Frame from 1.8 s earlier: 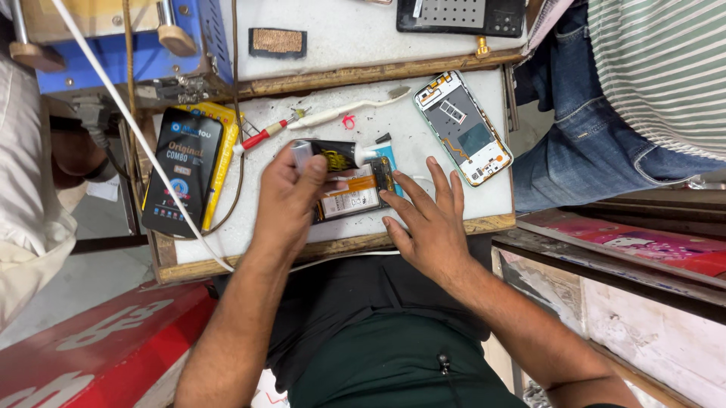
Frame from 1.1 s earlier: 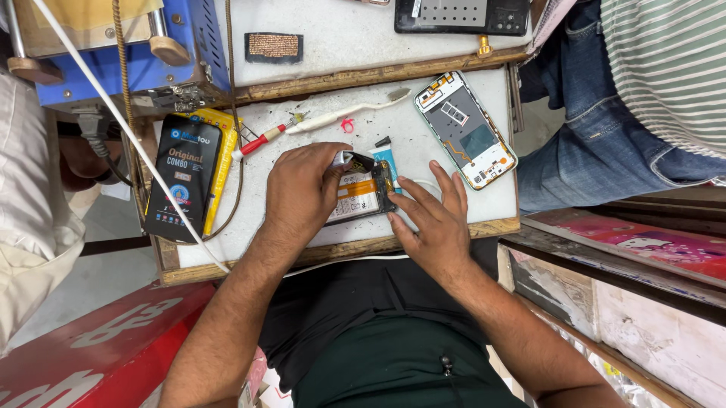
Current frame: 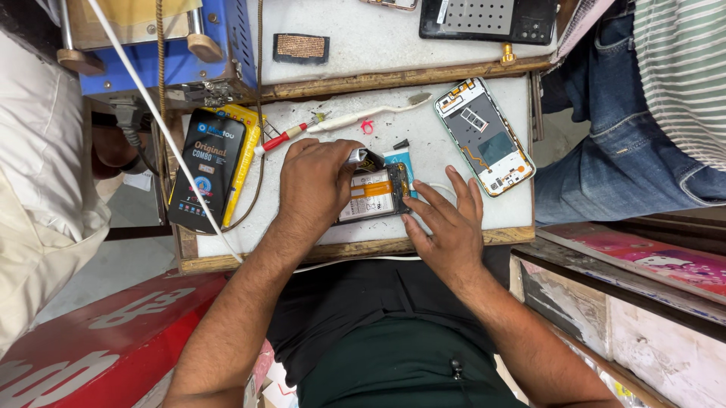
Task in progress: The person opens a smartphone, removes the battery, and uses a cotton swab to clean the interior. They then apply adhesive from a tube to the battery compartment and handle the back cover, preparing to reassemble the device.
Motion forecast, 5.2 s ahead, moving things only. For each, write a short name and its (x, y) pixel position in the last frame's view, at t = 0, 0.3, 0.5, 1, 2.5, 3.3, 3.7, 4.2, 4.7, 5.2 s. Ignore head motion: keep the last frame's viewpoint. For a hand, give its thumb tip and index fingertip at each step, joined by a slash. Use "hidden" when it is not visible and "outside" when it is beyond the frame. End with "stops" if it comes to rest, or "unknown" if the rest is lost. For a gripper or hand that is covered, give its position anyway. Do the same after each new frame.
black adhesive tube: (366, 161) (361, 161) (358, 162) (347, 164) (310, 170) (283, 182) (281, 184) (280, 188) (283, 198) (288, 211)
left hand: (350, 163)/(359, 148) (346, 164)/(354, 150) (341, 166)/(351, 152) (326, 170)/(337, 152) (289, 175)/(294, 161) (272, 185)/(265, 169) (267, 189)/(263, 174) (267, 191)/(261, 178) (269, 202)/(265, 188) (274, 214)/(269, 201)
right hand: (406, 220)/(407, 201) (407, 220)/(408, 201) (407, 219)/(410, 200) (409, 219)/(412, 200) (415, 214)/(416, 198) stops

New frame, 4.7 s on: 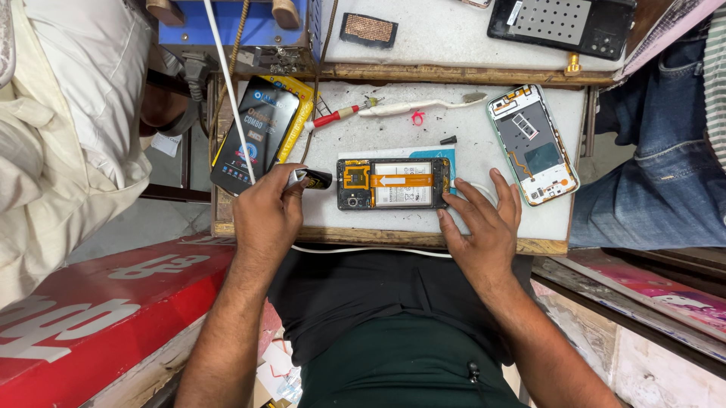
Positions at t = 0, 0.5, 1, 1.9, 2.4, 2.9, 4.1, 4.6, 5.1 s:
black adhesive tube: (314, 179) (318, 193) (319, 207) (348, 208) (368, 211) (388, 211) (420, 209) (424, 205) (415, 186)
left hand: (300, 181)/(299, 167) (303, 194)/(301, 180) (302, 209)/(305, 193) (324, 214)/(334, 195) (341, 215)/(355, 196) (362, 214)/(377, 195) (398, 210)/(411, 197) (402, 207)/(414, 192) (395, 191)/(407, 172)
right hand: (440, 214)/(447, 199) (443, 214)/(449, 198) (443, 214)/(449, 199) (492, 213)/(490, 206) (507, 215)/(502, 207) (508, 218)/(501, 211) (497, 218)/(496, 214) stops

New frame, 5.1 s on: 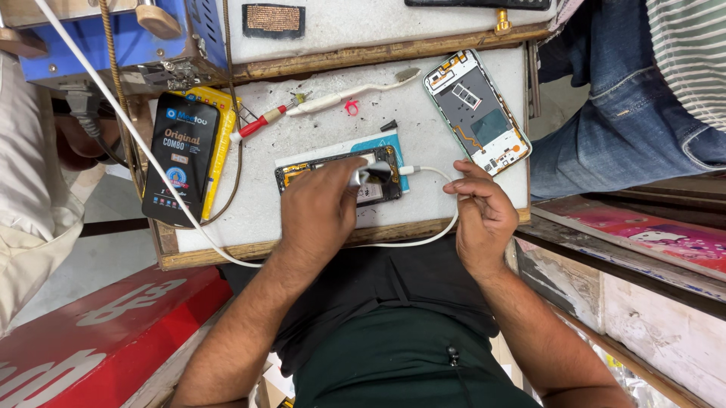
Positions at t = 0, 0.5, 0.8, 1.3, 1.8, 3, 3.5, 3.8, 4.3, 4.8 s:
black adhesive tube: (373, 173) (373, 158) (377, 163) (364, 146) (356, 147) outside stops
black phone back cover: (478, 2) (478, 2) (478, 2) (478, 2) (478, 2) (478, 2) (478, 2) (478, 2) outside outside
left hand: (353, 182)/(361, 161) (355, 164)/(362, 143) (355, 165)/(365, 146) (344, 156)/(350, 133) (340, 152)/(342, 138) (229, 128)/(222, 110) (226, 197)/(223, 187) (272, 205)/(271, 194) (288, 205)/(288, 194) (290, 201)/(290, 190)
right hand: (462, 192)/(458, 190) (461, 192)/(456, 189) (457, 193)/(450, 188) (439, 194)/(431, 186) (442, 194)/(433, 185) (461, 192)/(453, 190) (512, 148)/(516, 128) (507, 80)/(504, 67) outside outside

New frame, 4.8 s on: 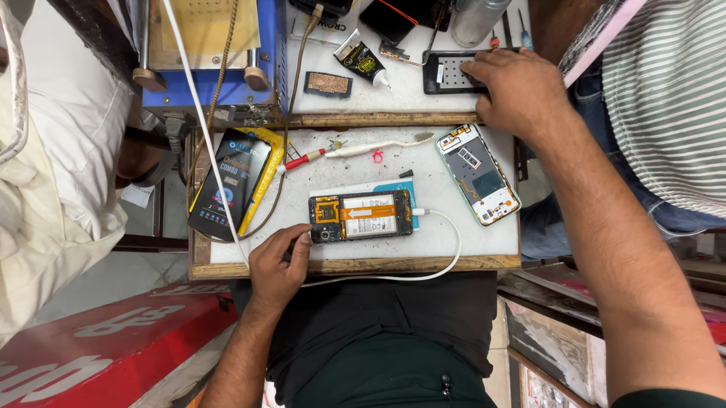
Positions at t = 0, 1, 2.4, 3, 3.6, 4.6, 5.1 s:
black phone back cover: (474, 73) (385, 219) (393, 277) (409, 288) (409, 266) (338, 254) (358, 222)
left hand: (305, 235)/(307, 225) (390, 258)/(367, 196) (356, 274)/(405, 251) (371, 297)/(418, 268) (377, 287)/(411, 256) (306, 297)/(341, 239) (344, 268)/(353, 232)
right hand: (482, 91)/(463, 56) (439, 205)/(422, 198) (436, 224)/(437, 215) (475, 230)/(454, 230) (412, 263)/(396, 248) (477, 262)/(459, 198) (460, 226)/(464, 198)

